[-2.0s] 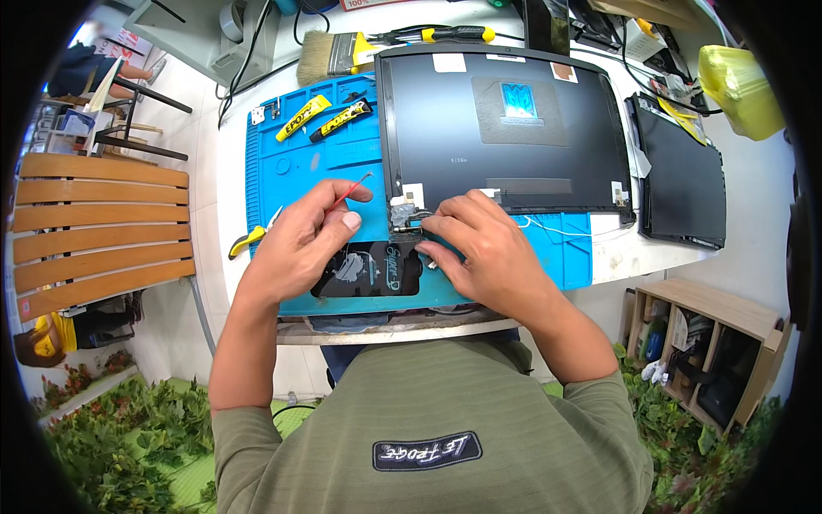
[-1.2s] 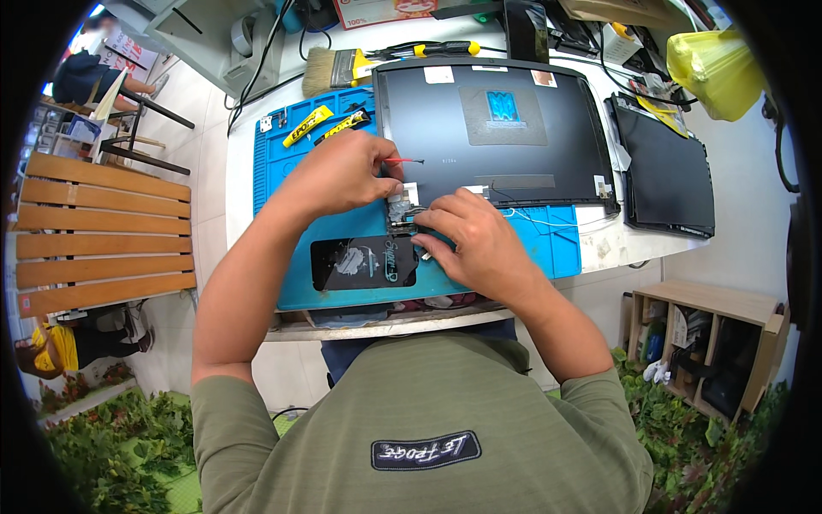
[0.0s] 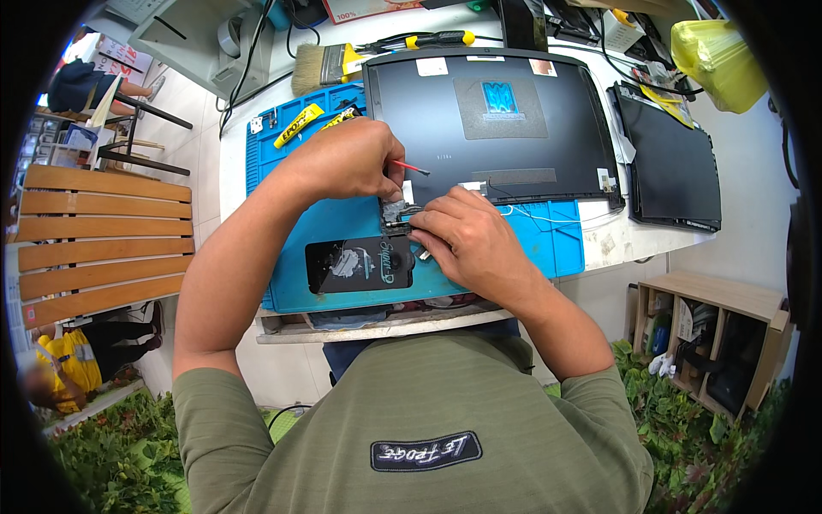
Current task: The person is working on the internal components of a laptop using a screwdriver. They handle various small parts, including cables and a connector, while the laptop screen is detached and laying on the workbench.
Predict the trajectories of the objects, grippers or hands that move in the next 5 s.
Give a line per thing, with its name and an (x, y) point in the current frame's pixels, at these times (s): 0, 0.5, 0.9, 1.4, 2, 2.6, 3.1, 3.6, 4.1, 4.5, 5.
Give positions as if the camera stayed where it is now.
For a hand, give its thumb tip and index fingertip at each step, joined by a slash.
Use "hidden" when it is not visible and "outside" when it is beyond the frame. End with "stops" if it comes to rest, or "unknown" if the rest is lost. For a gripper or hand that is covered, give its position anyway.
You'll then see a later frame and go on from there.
thin red applicator stick: (406, 166) (411, 173) (412, 173) (412, 174) (413, 175) (414, 174) (413, 174) (409, 171) (390, 146) (367, 197) (329, 215)
left hand: (391, 200)/(387, 183) (388, 195)/(388, 183) (388, 194)/(387, 182) (389, 194)/(389, 183) (388, 193)/(389, 183) (385, 192)/(389, 185) (384, 192)/(389, 185) (389, 196)/(389, 187) (393, 177)/(385, 161) (352, 193)/(346, 190) (324, 216)/(318, 211)

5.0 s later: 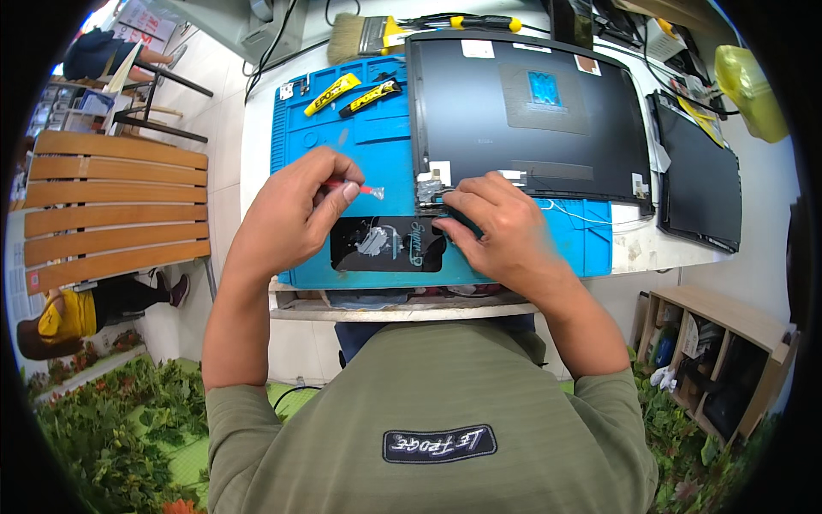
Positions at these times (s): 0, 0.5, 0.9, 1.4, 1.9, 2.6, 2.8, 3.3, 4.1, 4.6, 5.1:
thin red applicator stick: (360, 189) (354, 236) (364, 233) (367, 234) (401, 183) (403, 186) (405, 186) (406, 180) (411, 186) stops
left hand: (354, 189)/(347, 183) (346, 241)/(347, 232) (354, 232)/(357, 226) (354, 236)/(356, 227) (401, 181)/(400, 177) (402, 184)/(401, 181) (404, 185)/(401, 180) (402, 177)/(404, 168) (410, 180)/(412, 174) (402, 181)/(404, 174) (405, 185)/(406, 180)
right hand: (442, 227)/(450, 204) (410, 288)/(409, 261) (411, 287)/(410, 258) (414, 288)/(409, 259) (440, 227)/(455, 202) (442, 225)/(443, 206) stops

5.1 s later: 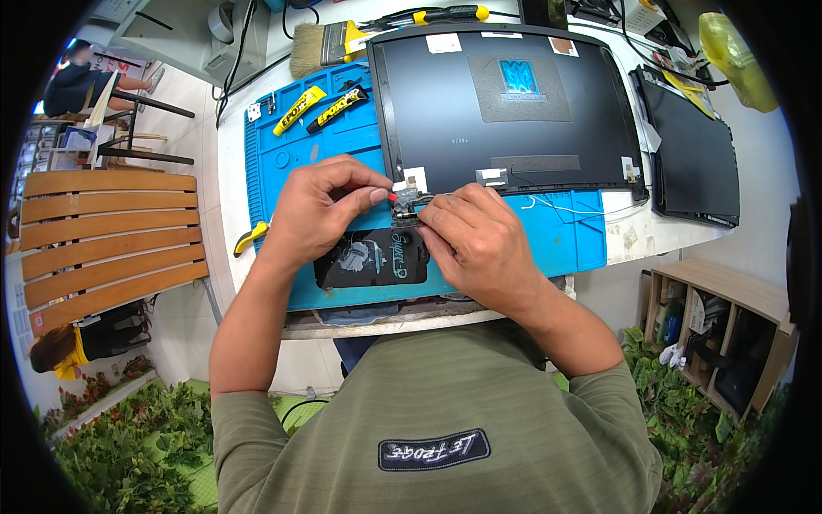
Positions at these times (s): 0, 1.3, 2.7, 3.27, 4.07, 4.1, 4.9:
left hand: (383, 195)/(384, 189) (379, 206)/(382, 197) (386, 190)/(386, 182) (376, 205)/(379, 197) (372, 197)/(376, 192) (372, 196)/(376, 191) (383, 178)/(388, 172)

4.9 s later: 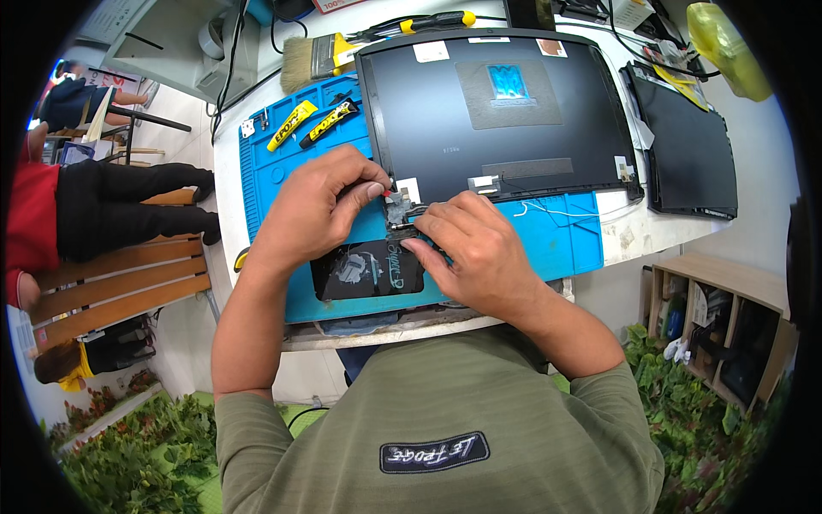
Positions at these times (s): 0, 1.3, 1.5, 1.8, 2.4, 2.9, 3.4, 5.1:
thin red applicator stick: (385, 191) (400, 192) (400, 188) (379, 191) (378, 211) (380, 214) (381, 214) (388, 215)
left hand: (377, 190)/(382, 183) (389, 187)/(394, 183) (391, 182)/(397, 177) (364, 192)/(366, 182) (370, 216)/(372, 208) (369, 217)/(372, 209) (372, 217)/(375, 208) (384, 218)/(381, 209)

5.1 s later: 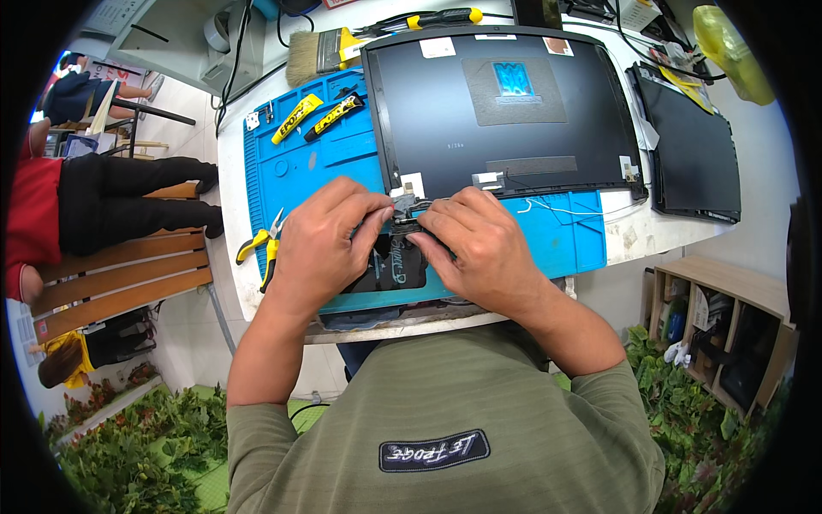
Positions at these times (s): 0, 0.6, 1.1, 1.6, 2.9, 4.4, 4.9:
thin red applicator stick: (392, 209) (400, 201) (390, 191) (400, 184) (384, 186) (390, 197) (391, 200)
left hand: (387, 213)/(385, 203) (394, 209)/(391, 199) (381, 192)/(386, 182) (395, 179)/(396, 172) (371, 181)/(379, 177) (381, 192)/(384, 188) (383, 196)/(386, 193)

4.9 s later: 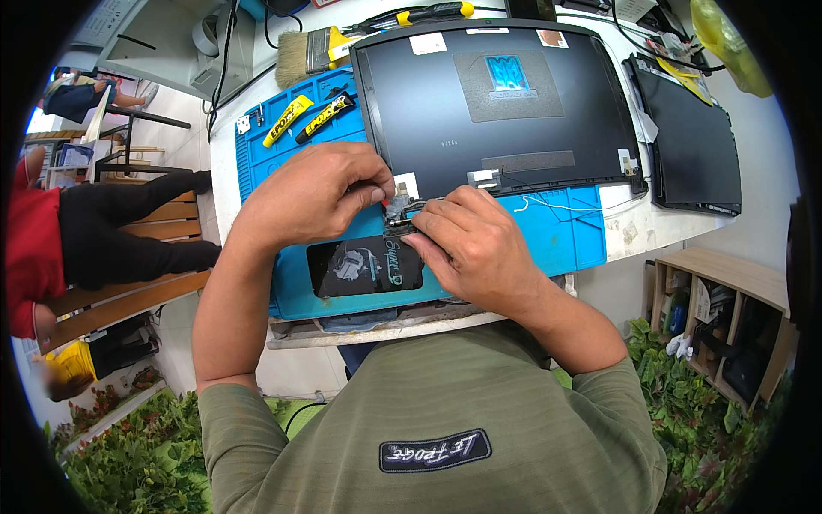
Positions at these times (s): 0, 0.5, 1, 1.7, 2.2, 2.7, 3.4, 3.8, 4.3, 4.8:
thin red applicator stick: (385, 200) (383, 204) (378, 198) (383, 201) (380, 198) (379, 200) (380, 196) (378, 199) (383, 195) (381, 184)
left hand: (377, 196)/(380, 193) (374, 199)/(381, 197) (371, 190)/(372, 190) (374, 195)/(379, 188) (369, 194)/(374, 187) (365, 197)/(371, 194) (368, 193)/(373, 187) (363, 195)/(370, 191) (368, 189)/(377, 183) (370, 178)/(377, 173)

